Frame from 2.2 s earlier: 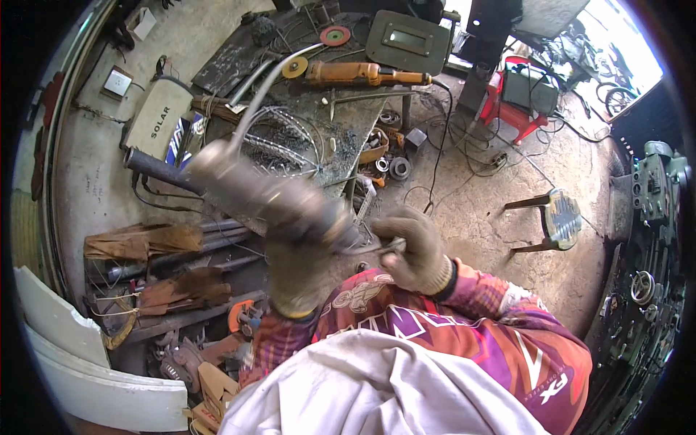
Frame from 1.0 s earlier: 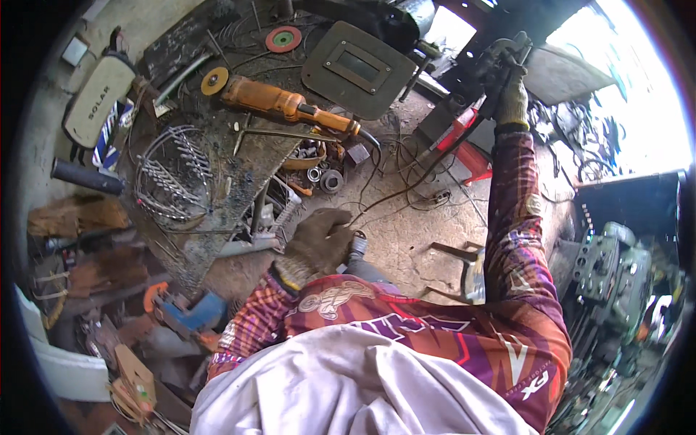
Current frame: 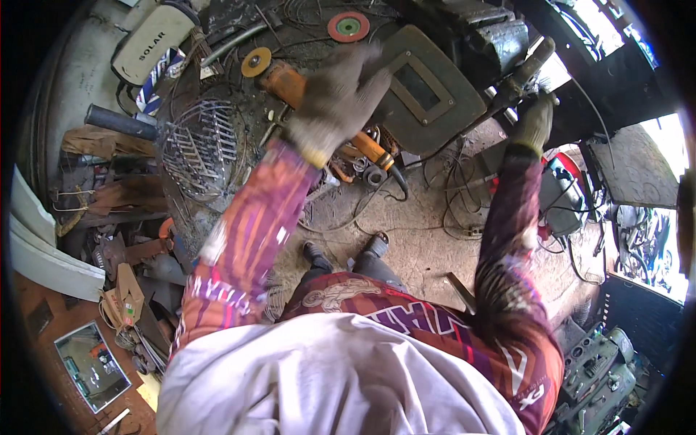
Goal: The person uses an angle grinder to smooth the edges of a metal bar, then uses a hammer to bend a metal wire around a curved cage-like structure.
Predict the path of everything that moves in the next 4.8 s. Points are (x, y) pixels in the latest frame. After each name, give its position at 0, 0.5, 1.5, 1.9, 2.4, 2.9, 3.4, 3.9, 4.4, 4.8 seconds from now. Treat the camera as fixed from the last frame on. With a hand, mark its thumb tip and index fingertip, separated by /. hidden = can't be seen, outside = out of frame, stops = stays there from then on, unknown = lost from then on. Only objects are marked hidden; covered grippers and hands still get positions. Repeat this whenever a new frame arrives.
dark welding face shield: (420, 89) (411, 67) (379, 40) stops
orange angle grinder: (299, 96) (299, 96) (304, 103) (288, 107) (290, 82) (293, 60) (302, 50) (240, 105) (237, 122) (241, 125)
thin T-shaped chipping hammer: (274, 127) (274, 127) (274, 127) (274, 127) (337, 130) (333, 79) stops
left hand: (387, 76)/(374, 52) (370, 35)/(358, 34) (331, 194)/(329, 174) (309, 158)/(313, 131) (341, 125)/(350, 115) (309, 114)/(313, 102) (309, 107)/(300, 94) (308, 116)/(322, 98) (301, 111)/(302, 112) (308, 116)/(303, 115)
right hand: (529, 94)/(530, 88) (433, 110)/(436, 105) (355, 143)/(374, 127) (352, 156)/(359, 143) (378, 185)/(390, 145) (378, 163)/(381, 132) (382, 132)/(383, 96) (372, 172)/(368, 144) (353, 184)/(360, 145) (353, 185)/(358, 150)

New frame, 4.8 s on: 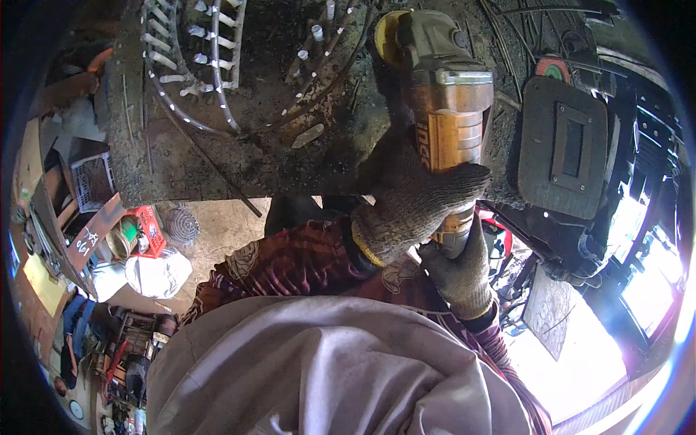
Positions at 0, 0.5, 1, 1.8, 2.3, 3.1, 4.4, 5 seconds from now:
orange angle grinder: (449, 133) (444, 129) (451, 127) (456, 136) (458, 130) (449, 122) (431, 112) (437, 117)
left hand: (484, 179)/(466, 141) (480, 174)/(462, 139) (483, 171)/(458, 129) (480, 175)/(457, 124) (486, 175)/(462, 131) (482, 169)/(459, 127) (463, 148)/(447, 115) (463, 156)/(443, 117)
right hand: (425, 244)/(449, 200) (430, 242)/(447, 199) (436, 240)/(450, 201) (438, 243)/(452, 202) (440, 242)/(453, 200) (438, 236)/(454, 197) (431, 229)/(448, 187) (426, 230)/(448, 186)

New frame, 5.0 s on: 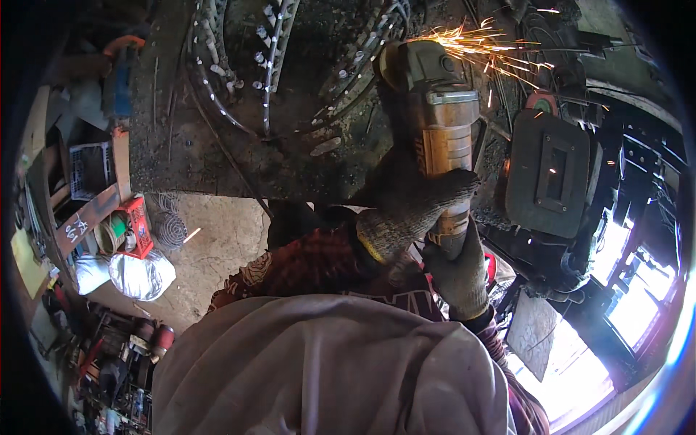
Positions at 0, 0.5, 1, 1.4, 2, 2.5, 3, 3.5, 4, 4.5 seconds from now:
orange angle grinder: (446, 147) (470, 180) (457, 172) (467, 180) (329, 293) (199, 297) (141, 180) (159, 176) (152, 249) (393, 265)
left hand: (469, 181)/(453, 147) (484, 216)/(473, 181) (466, 214)/(454, 188) (477, 235)/(470, 182) (351, 352)/(370, 242) (223, 351)/(250, 266) (145, 255)/(182, 193) (146, 247)/(194, 182) (146, 321)/(203, 254) (396, 301)/(401, 241)
right hand: (427, 247)/(448, 209) (419, 268)/(437, 229) (408, 261)/(429, 220) (396, 262)/(420, 234) (302, 317)/(337, 291) (219, 320)/(247, 297) (140, 270)/(180, 257) (134, 263)/(179, 258) (137, 305)/(190, 285) (288, 289)/(323, 283)

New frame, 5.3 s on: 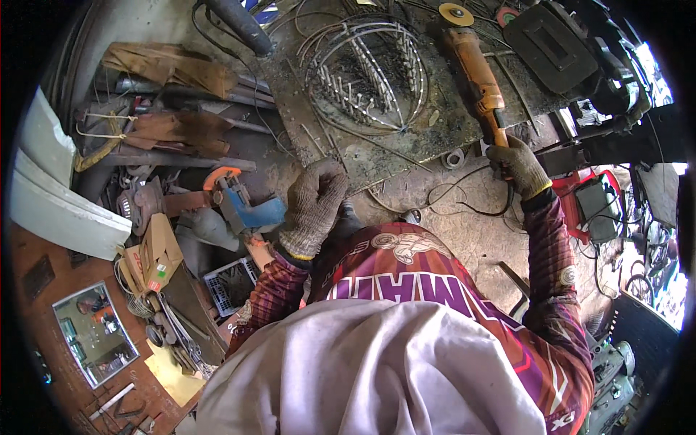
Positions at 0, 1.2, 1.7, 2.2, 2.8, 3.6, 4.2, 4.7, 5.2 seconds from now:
steel hammer with pipe handle: outside outside outside (414, 21) (332, 138) (369, 163) (320, 128) (331, 119) (319, 131)
left hand: (343, 181)/(338, 167) outside outside (367, 63)/(384, 38) (311, 74)/(321, 64) (321, 46)/(331, 34) (305, 70)/(320, 70) (317, 74)/(332, 61) (315, 70)/(330, 58)
right hand: (489, 148)/(488, 143) (530, 147)/(548, 138) (458, 221)/(478, 206) (380, 82)/(416, 58) (331, 160)/(347, 149) (354, 185)/(369, 173) (324, 151)/(340, 143) (323, 146)/(341, 140) (317, 151)/(337, 146)

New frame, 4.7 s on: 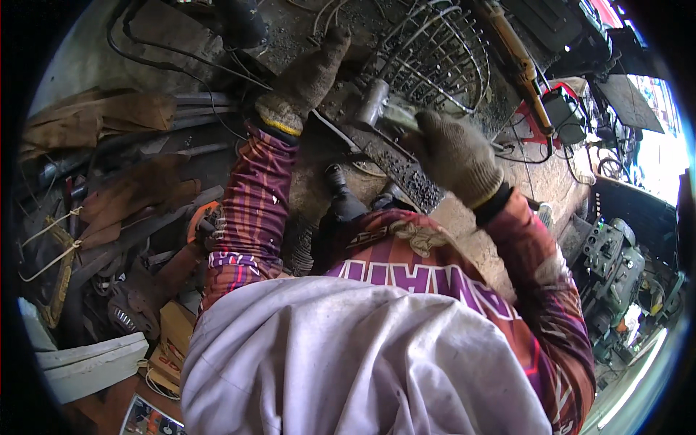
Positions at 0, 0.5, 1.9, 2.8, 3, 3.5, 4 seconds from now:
steel hammer with pipe handle: (389, 111) (377, 128) (441, 172) (410, 164) (401, 152) (515, 86) (491, 117)
left hand: (339, 58)/(343, 39) (344, 52)/(347, 35) (348, 93)/(346, 71) (309, 75)/(312, 59) (331, 76)/(339, 61) (331, 69)/(331, 51) (298, 85)/(292, 69)
right hand: (404, 147)/(415, 135) (399, 154)/(415, 143) (438, 197)/(441, 187) (422, 190)/(424, 180) (417, 184)/(422, 171) (510, 101)/(509, 108) (511, 76)/(521, 80)

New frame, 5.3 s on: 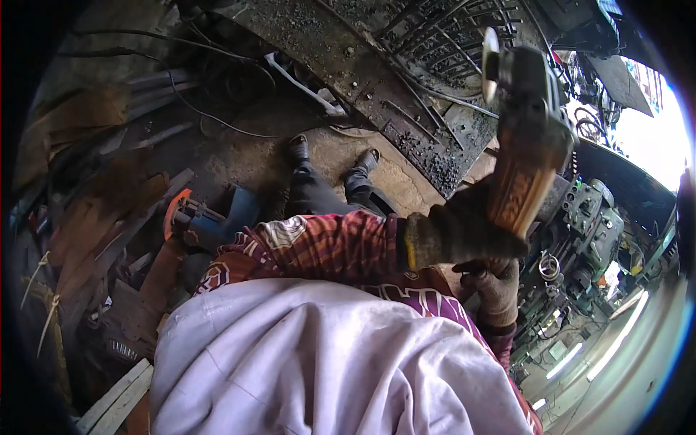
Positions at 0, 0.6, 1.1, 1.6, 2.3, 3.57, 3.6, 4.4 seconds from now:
orange angle grinder: (524, 169) (480, 188) (462, 178) (456, 172) (455, 172) (444, 163) stops
left hand: (523, 252)/(527, 185) (489, 254)/(483, 179) (481, 239)/(471, 171) (476, 225)/(472, 171) unknown
right hand: (469, 267)/(479, 245) (432, 283)/(447, 255) (425, 278)/(439, 248) (422, 268)/(439, 238) (420, 267)/(438, 231) (424, 262)/(443, 230) (424, 262)/(442, 230) (432, 254)/(446, 226)

